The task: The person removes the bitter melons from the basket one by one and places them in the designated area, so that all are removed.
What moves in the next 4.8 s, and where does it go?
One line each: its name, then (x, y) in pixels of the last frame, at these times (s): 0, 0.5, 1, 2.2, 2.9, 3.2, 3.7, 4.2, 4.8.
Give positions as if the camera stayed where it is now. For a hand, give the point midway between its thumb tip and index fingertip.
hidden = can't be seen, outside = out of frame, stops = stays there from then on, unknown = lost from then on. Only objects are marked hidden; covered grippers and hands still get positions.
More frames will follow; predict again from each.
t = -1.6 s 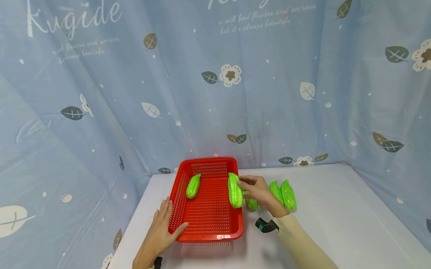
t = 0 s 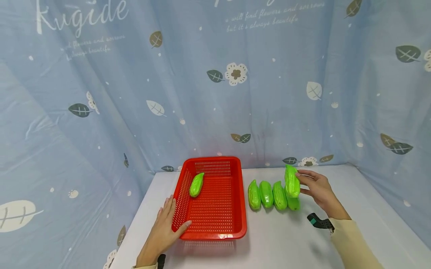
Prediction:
green bitter melon: (292, 182) (306, 183) (309, 188) (306, 196) stops
right hand: (297, 173) (312, 176) (316, 181) (311, 187) (310, 188) (309, 188) (309, 188) (312, 187) (304, 166)

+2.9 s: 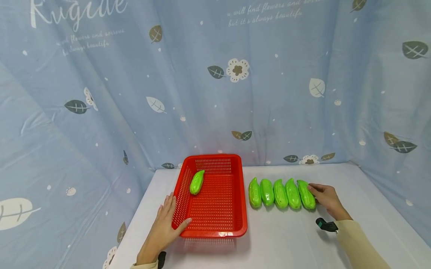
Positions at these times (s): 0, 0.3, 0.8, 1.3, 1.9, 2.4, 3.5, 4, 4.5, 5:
right hand: (311, 187) (311, 187) (310, 187) (314, 185) (306, 165) (275, 153) (214, 164) (208, 171) (207, 175) (204, 179)

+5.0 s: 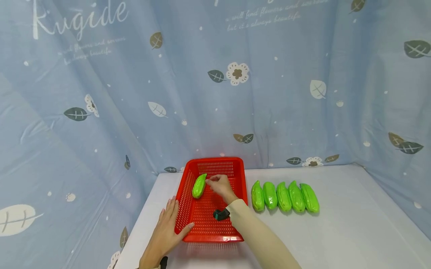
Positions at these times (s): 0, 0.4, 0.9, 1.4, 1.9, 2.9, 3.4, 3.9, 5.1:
green bitter melon: (199, 186) (199, 186) (199, 186) (199, 186) (199, 186) (199, 183) (197, 177) (203, 172) (243, 174)
right hand: (205, 182) (205, 184) (203, 186) (199, 188) (199, 189) (199, 186) (198, 179) (206, 174) (248, 178)

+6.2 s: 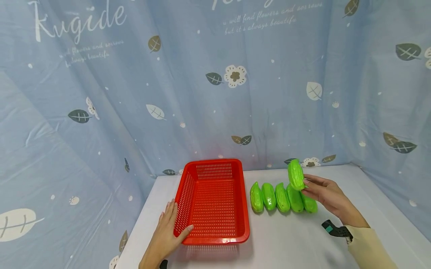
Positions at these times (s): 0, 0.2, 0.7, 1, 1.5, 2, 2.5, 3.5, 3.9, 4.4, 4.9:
green bitter melon: (296, 175) (304, 176) (318, 179) (320, 181) (322, 187) (322, 192) (321, 195) stops
right hand: (304, 180) (312, 181) (327, 187) (330, 189) (330, 194) (332, 198) stops

